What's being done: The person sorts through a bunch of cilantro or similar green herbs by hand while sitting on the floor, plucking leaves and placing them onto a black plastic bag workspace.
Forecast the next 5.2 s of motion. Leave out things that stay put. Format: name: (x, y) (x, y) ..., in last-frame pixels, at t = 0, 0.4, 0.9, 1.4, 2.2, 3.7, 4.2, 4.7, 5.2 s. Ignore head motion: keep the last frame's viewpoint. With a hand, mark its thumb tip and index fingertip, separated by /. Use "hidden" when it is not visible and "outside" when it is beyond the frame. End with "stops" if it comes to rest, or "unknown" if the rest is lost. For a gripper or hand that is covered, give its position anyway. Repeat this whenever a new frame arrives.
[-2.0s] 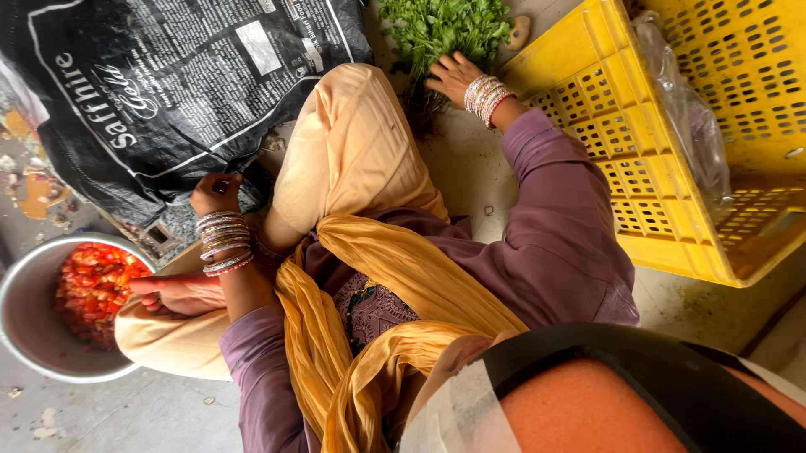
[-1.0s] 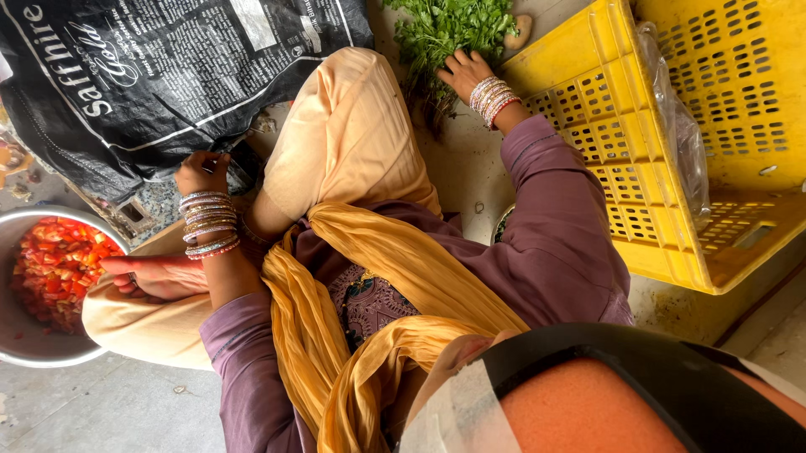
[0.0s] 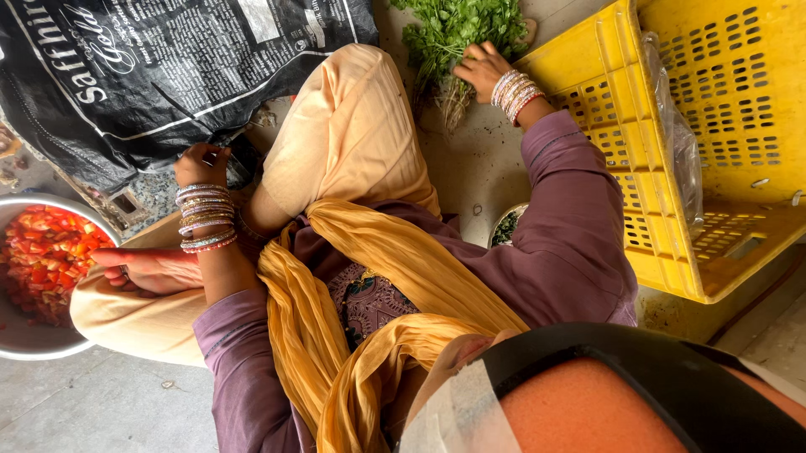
bunch of cilantro: (461, 44) (455, 31) (468, 31) (518, 47) (469, 158) (455, 153) (451, 151) (446, 145) (429, 145)
left hand: (227, 151)/(216, 152) (230, 153)/(219, 154) (235, 159)/(226, 160) (216, 140)/(208, 149) (431, 91)/(446, 98) (433, 110)/(435, 93) (424, 104)/(431, 99) (421, 102)/(434, 101) (402, 109)/(423, 96)
right hand: (481, 87)/(458, 72) (459, 87)/(441, 79) (472, 81)/(455, 66) (536, 25)/(540, 12) (481, 140)/(476, 121) (465, 122)/(459, 89) (460, 140)/(451, 97) (450, 133)/(460, 84) (431, 140)/(433, 96)

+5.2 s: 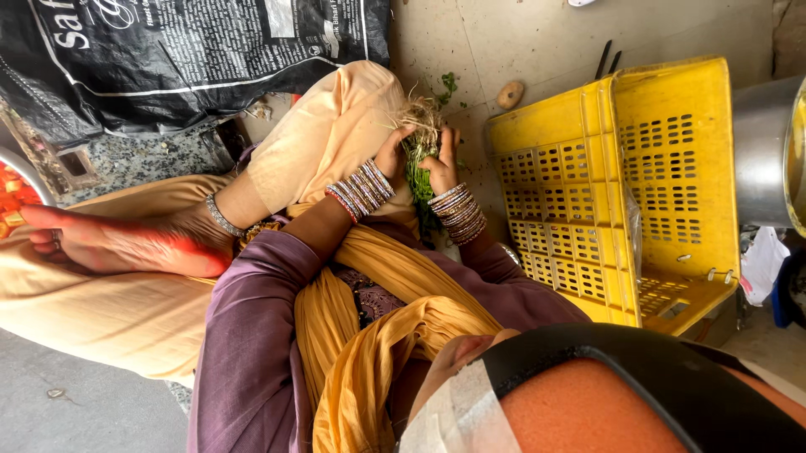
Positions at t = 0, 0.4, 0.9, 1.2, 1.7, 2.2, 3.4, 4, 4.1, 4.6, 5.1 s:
bunch of cilantro: (421, 164) (423, 161) (422, 168) (420, 167) (399, 156) (328, 104) (284, 70) (278, 69) (285, 74) (278, 60) (283, 60)
left hand: (408, 126)/(425, 121) (435, 146)/(426, 111) (415, 124)/(422, 129) (429, 142)/(423, 131) (393, 119)/(392, 114) (226, 94)/(230, 75) (116, 57)/(145, 79) (117, 70)/(152, 91) (115, 67)/(150, 87) (116, 48)/(153, 82) (44, 63)/(97, 91)
right hand: (423, 160)/(433, 124) (409, 166)/(436, 124) (415, 170)/(427, 154) (414, 165)/(421, 152) (372, 178)/(405, 106) (293, 109)/(252, 64) (232, 103)/(213, 90) (233, 112)/(212, 93) (237, 114)/(212, 92) (230, 99)/(208, 79) (221, 85)/(196, 51)

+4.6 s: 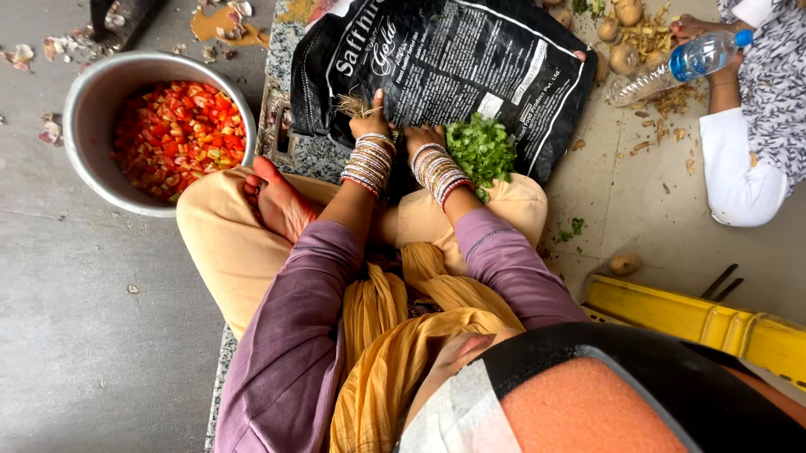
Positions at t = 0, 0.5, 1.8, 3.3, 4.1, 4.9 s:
bunch of cilantro: (466, 146) (472, 148) (467, 119) (476, 111) (468, 129) (466, 137)
clump of cilantro roots: hidden (351, 118) (565, 240) stops
left hand: (382, 91)/(381, 118) (343, 79)/(355, 107) (654, 196)/(674, 162) (308, 114)/(275, 76) (374, 148)/(373, 149) (372, 162)/(368, 156)
right hand: (415, 152)/(409, 133) (421, 141)/(423, 115) (457, 141)/(460, 126) (483, 88)/(500, 77) (422, 146)/(420, 120) (417, 170)/(401, 154)

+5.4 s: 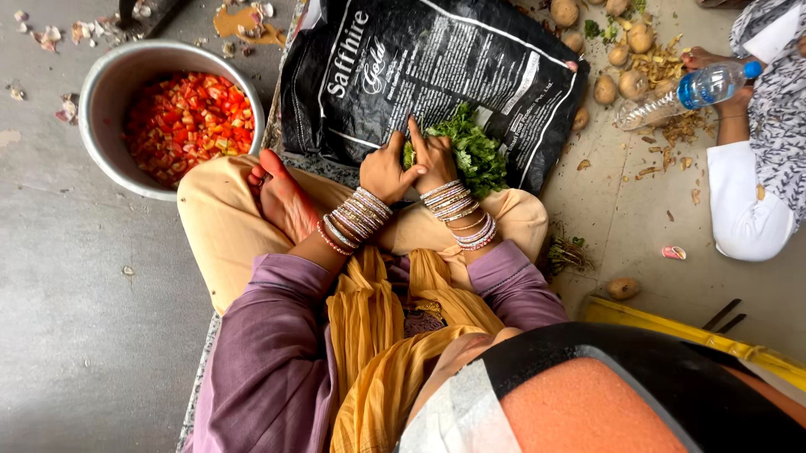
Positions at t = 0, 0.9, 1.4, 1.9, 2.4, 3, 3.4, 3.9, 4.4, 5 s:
bunch of cilantro: (462, 151) (471, 156) (467, 155) (468, 154) (468, 151) (479, 152) (470, 152) (462, 156) stops
left hand: (428, 161)/(400, 144) (408, 132)/(405, 134) (403, 130)/(401, 131) (400, 127)/(400, 131) (396, 122)/(392, 123) (384, 80)/(370, 65) (425, 138)/(409, 141) (410, 129)/(406, 135) stops
right hand: (414, 156)/(413, 114) (422, 160)/(420, 145) (417, 163)/(413, 141) (417, 155)/(415, 139) (418, 158)/(416, 140) (434, 149)/(446, 121) (418, 149)/(432, 109) (419, 156)/(419, 127) (424, 159)/(422, 147) (421, 163)/(417, 143)

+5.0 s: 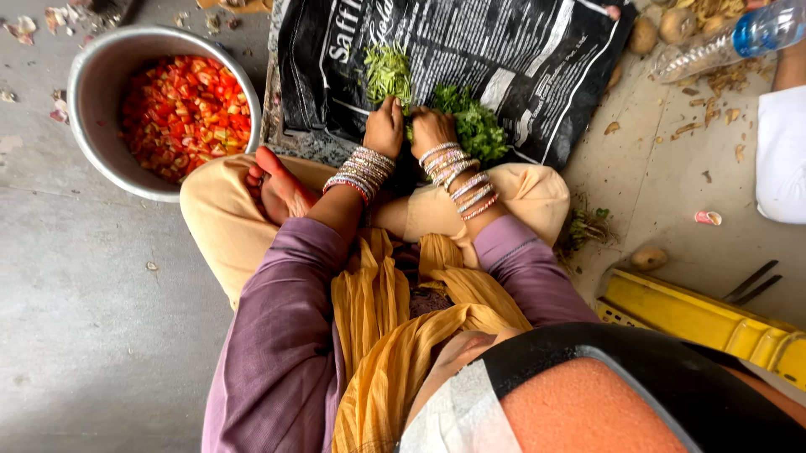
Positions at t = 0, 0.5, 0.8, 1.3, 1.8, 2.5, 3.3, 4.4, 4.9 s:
bunch of cilantro: (463, 126) (464, 117) (465, 123) (574, 75) (479, 137) (460, 155) (469, 147) (450, 150) (458, 147)
chopped cilantro stems: (387, 73) (387, 73) (387, 73) (395, 87) (374, 85) (374, 85) (374, 85) (396, 97) (401, 101)
left hand: (400, 98)/(399, 105) (392, 84)/(393, 95) (390, 78)/(390, 86) (383, 61)/(364, 38) (408, 123)/(399, 122) (414, 131)/(411, 128) (404, 114)/(404, 112) (372, 60)/(374, 70) (401, 66)/(395, 65)
right hand: (420, 137)/(413, 116) (419, 131)/(414, 107) (421, 129)/(420, 102) (553, 96)/(576, 82) (438, 141)/(426, 90) (407, 149)/(411, 127) (419, 153)/(420, 136) (432, 147)/(443, 119) (466, 142)/(470, 122)

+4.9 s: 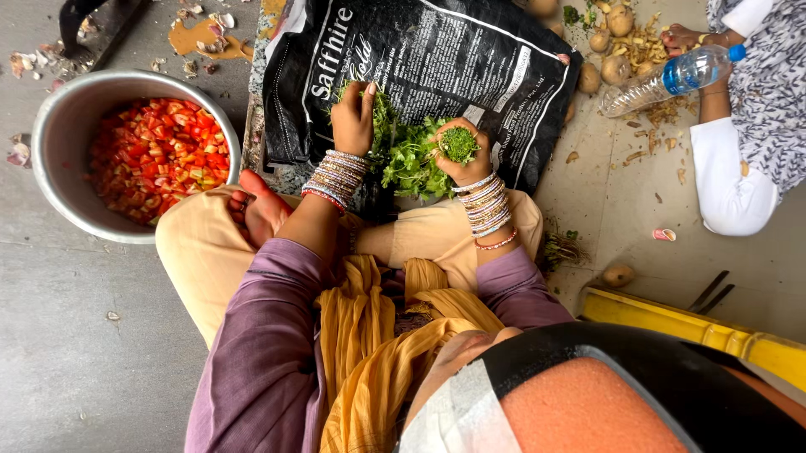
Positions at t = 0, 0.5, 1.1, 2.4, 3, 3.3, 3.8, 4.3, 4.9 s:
bunch of cilantro: (431, 159) (431, 176) (437, 167) (434, 175) (433, 178) (425, 184) (427, 179) (469, 126) (494, 158)
chopped cilantro stems: (375, 116) (357, 104) stops
cilantro sprig with root: hidden hidden hidden (429, 142) (421, 141) (412, 130) (413, 128) (381, 102) (528, 137)
left hand: (374, 85)/(368, 85) (391, 99)/(396, 109) (430, 148)/(419, 145) (417, 157)/(412, 148) (409, 152)/(413, 145) (410, 134)/(414, 126) (408, 124)/(408, 122) (356, 90)/(365, 85) (522, 125)/(525, 125)
right hand: (437, 153)/(441, 135) (446, 158)/(443, 126) (450, 149)/(454, 122) (449, 157)/(439, 111) (445, 154)/(445, 128) (440, 171)/(440, 148) (447, 161)/(450, 141) (512, 116)/(503, 99) (503, 149)/(514, 133)

